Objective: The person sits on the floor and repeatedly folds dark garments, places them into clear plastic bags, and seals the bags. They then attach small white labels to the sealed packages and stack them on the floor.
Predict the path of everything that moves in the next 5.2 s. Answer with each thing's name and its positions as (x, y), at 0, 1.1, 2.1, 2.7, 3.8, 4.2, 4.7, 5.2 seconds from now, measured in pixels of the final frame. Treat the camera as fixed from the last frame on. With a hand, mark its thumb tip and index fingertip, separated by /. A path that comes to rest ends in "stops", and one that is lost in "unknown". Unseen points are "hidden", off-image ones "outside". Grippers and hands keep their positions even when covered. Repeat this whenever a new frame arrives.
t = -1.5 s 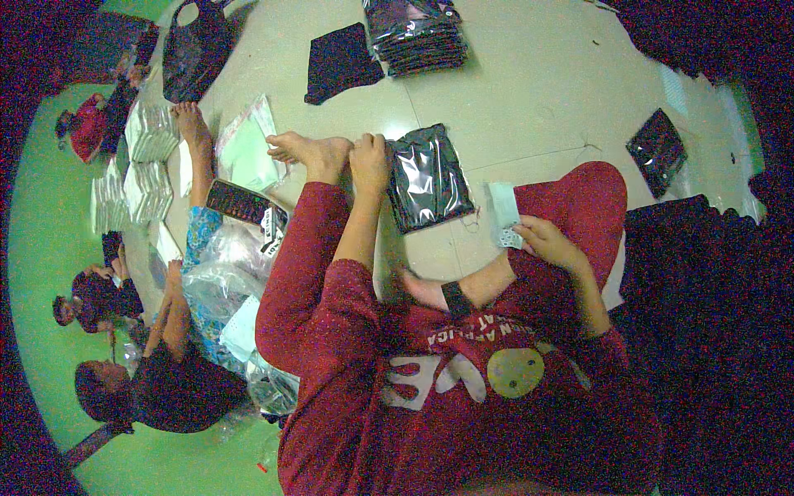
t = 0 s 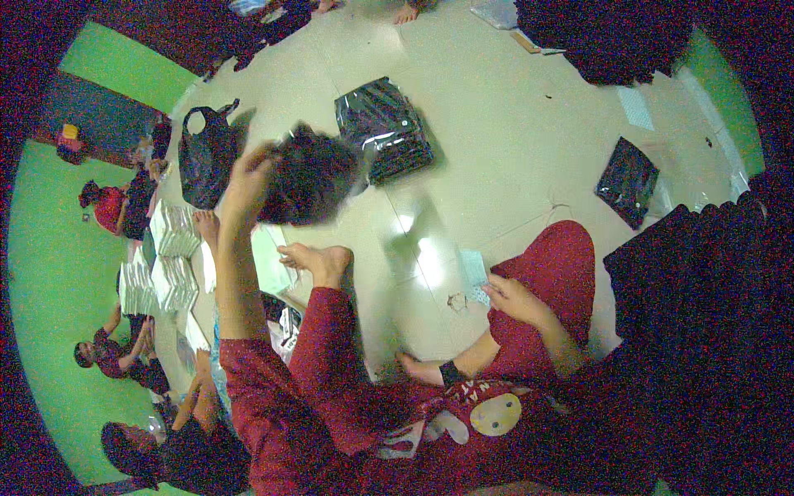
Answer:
black garment packed in clear plastic: (310, 177) (372, 112) stops
pale blue label sheet: (474, 274) (462, 276) (272, 411) (265, 411) stops
left hand: (281, 163)/(284, 150) (433, 196)/(426, 167) (269, 433)/(253, 428) (266, 322)/(261, 320) (294, 252)/(301, 246) (284, 254)/(289, 257) (284, 255)/(292, 256) (241, 295)/(238, 296)
right hand: (484, 291)/(484, 290) (476, 300)/(474, 294) (447, 327)/(435, 315) (473, 304)/(469, 294) (469, 308)/(462, 296) (465, 312)/(463, 300) (472, 311)/(461, 294) (476, 311)/(462, 296)

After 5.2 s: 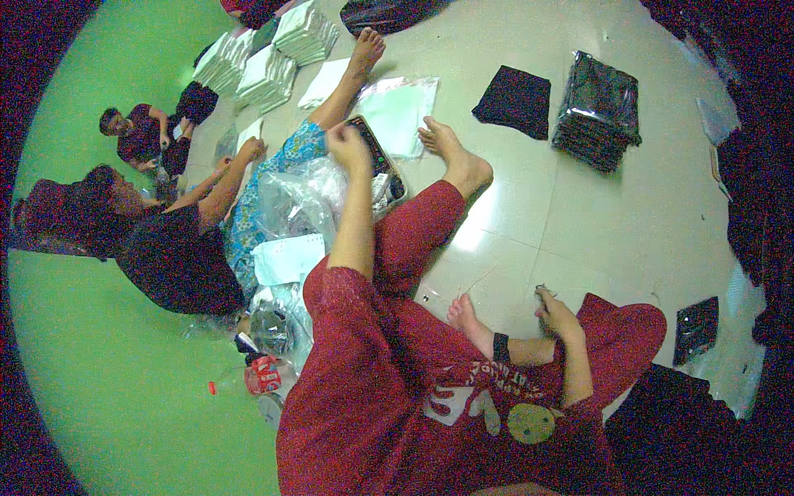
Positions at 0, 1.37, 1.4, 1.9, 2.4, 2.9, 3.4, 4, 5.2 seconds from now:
clear plastic bag: hidden hidden hidden hidden (401, 108) (398, 109) (515, 234) (533, 292) (549, 261)
left hand: (350, 129)/(344, 129) (354, 147)/(340, 145) (356, 147)/(339, 144) (357, 142)/(332, 143) (407, 128)/(403, 126) (399, 121)/(394, 121) (545, 262)/(538, 257) (540, 267)/(538, 254) (515, 265)/(516, 268)
right hand: (541, 314)/(540, 292) (544, 312)/(539, 292) (544, 312)/(539, 291) (546, 312)/(538, 288) (543, 310)/(537, 290) (541, 313)/(537, 294) (588, 266)/(590, 244) (542, 283)/(541, 267) (556, 282)/(557, 263)

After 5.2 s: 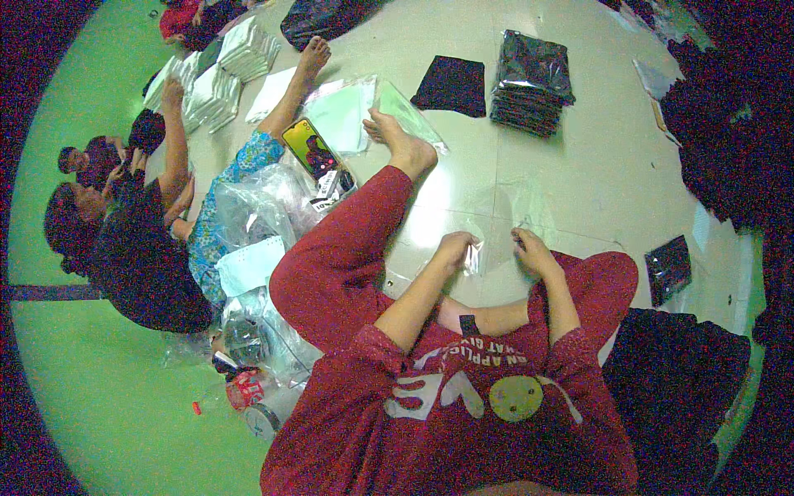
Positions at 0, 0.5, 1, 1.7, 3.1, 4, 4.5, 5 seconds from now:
folded black garment: (450, 86) (450, 86) (450, 86) (450, 86) (450, 86) (457, 84) (461, 136) (480, 191)
clear plastic bag: (506, 229) (499, 224) (499, 256) (510, 210) (505, 246) (497, 251) stops
clear plastic bag with greenish tint: (411, 115) (411, 115) (411, 115) (411, 115) (405, 117) (342, 109) stops
left hand: (473, 239)/(474, 242) (473, 219)/(471, 223) (512, 241)/(506, 248) (518, 224)/(523, 215) (413, 153)/(409, 144) (441, 97)/(429, 85) (487, 178)/(475, 151) (483, 203)/(470, 185)
right hand: (517, 249)/(515, 231) (532, 238)/(533, 214) (513, 253)/(511, 221) (577, 228)/(595, 187) (516, 263)/(504, 239) (513, 265)/(500, 244) (507, 259)/(499, 241) (512, 258)/(505, 240)

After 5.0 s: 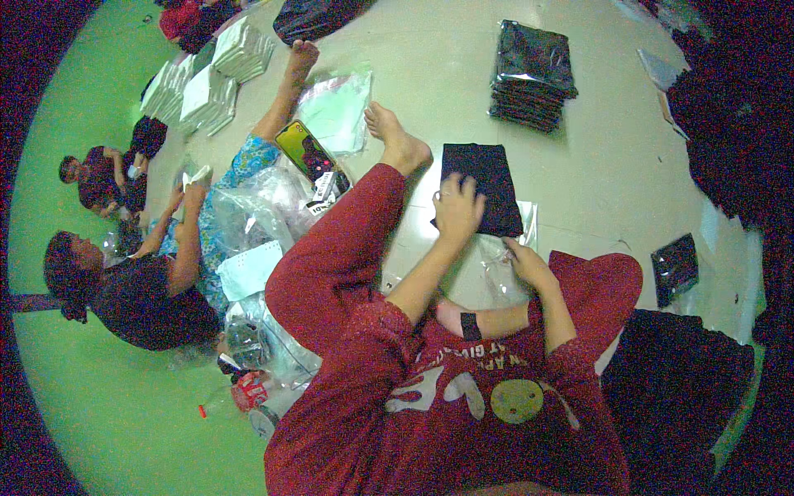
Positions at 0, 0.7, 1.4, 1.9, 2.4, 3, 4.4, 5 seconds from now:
folded black garment: (480, 188) (481, 191) (483, 172) (499, 171) (472, 249) (478, 270) (480, 238) (487, 237)
clear plastic bag: (502, 254) (497, 255) (502, 248) (499, 251) (489, 268) (508, 216) (489, 181) (497, 183)
left hand: (483, 202)/(469, 183) (465, 190)/(457, 176) (479, 193)/(470, 181) (487, 205)/(483, 186) (426, 253)/(445, 244) (448, 293)/(464, 279) (473, 256)/(475, 240) (480, 250)/(481, 237)
right hand: (513, 258)/(506, 239) (505, 258)/(501, 239) (502, 260)/(496, 240) (502, 259)/(495, 238) (500, 257)/(493, 240) (510, 236)/(496, 212) (513, 231)/(522, 215) (514, 228)/(515, 227)

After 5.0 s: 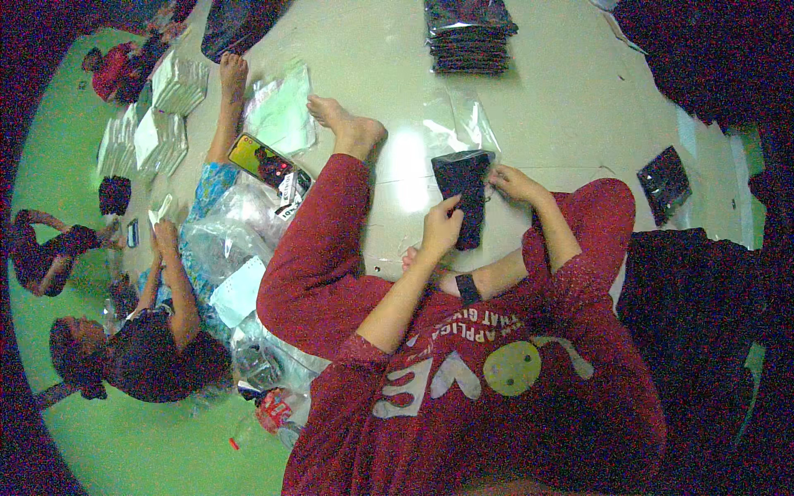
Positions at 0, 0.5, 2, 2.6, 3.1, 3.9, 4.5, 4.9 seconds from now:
folded black garment: (463, 195) (444, 182) (446, 144) (440, 158) (440, 174) (448, 162) (444, 172) (446, 168)
clear plastic bag: (459, 139) (436, 138) (444, 125) (438, 137) (440, 150) (451, 138) (440, 143) (441, 142)
left hand: (458, 210)/(457, 196) (441, 201)/(438, 185) (454, 174)/(442, 159) (434, 178)/(424, 168) (462, 197)/(444, 176) (453, 147)/(433, 129) (414, 187)/(411, 196) (415, 192)/(414, 199)
right hand: (488, 180)/(490, 178) (479, 177)/(479, 178) (471, 184)/(470, 180) (471, 186)/(471, 183) (475, 189)/(472, 184) (481, 193)/(479, 189) (487, 191)/(482, 187) (490, 189)/(486, 186)

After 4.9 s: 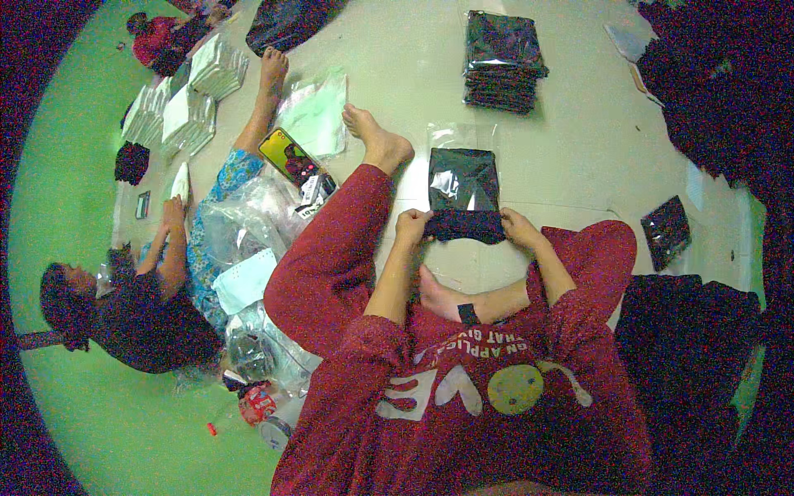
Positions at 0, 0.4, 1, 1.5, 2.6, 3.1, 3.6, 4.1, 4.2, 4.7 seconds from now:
folded black garment: (464, 195) (465, 198) (474, 226) (465, 142) (467, 156) (464, 158) (459, 158) (464, 158) (463, 158) (469, 162)
clear plastic bag: (463, 170) (463, 174) (475, 228) (466, 149) (467, 156) (464, 158) (459, 158) (464, 158) (463, 158) (469, 162)
left hand: (431, 213)/(430, 219) (430, 220)/(425, 222) (412, 200)/(414, 208) (418, 185)/(419, 192) (498, 192)/(487, 160) (496, 216)/(498, 203) (500, 216)/(494, 209) (446, 205)/(439, 194) (437, 204)/(429, 195) (435, 200)/(425, 195)
right hand: (501, 221)/(498, 217) (501, 221)/(499, 219) (544, 194)/(536, 199) (525, 176)/(519, 178) (504, 225)/(505, 225) (522, 176)/(518, 160) (481, 184)/(481, 160) (481, 183)/(484, 161) (481, 184)/(484, 161) (489, 193)/(490, 168)

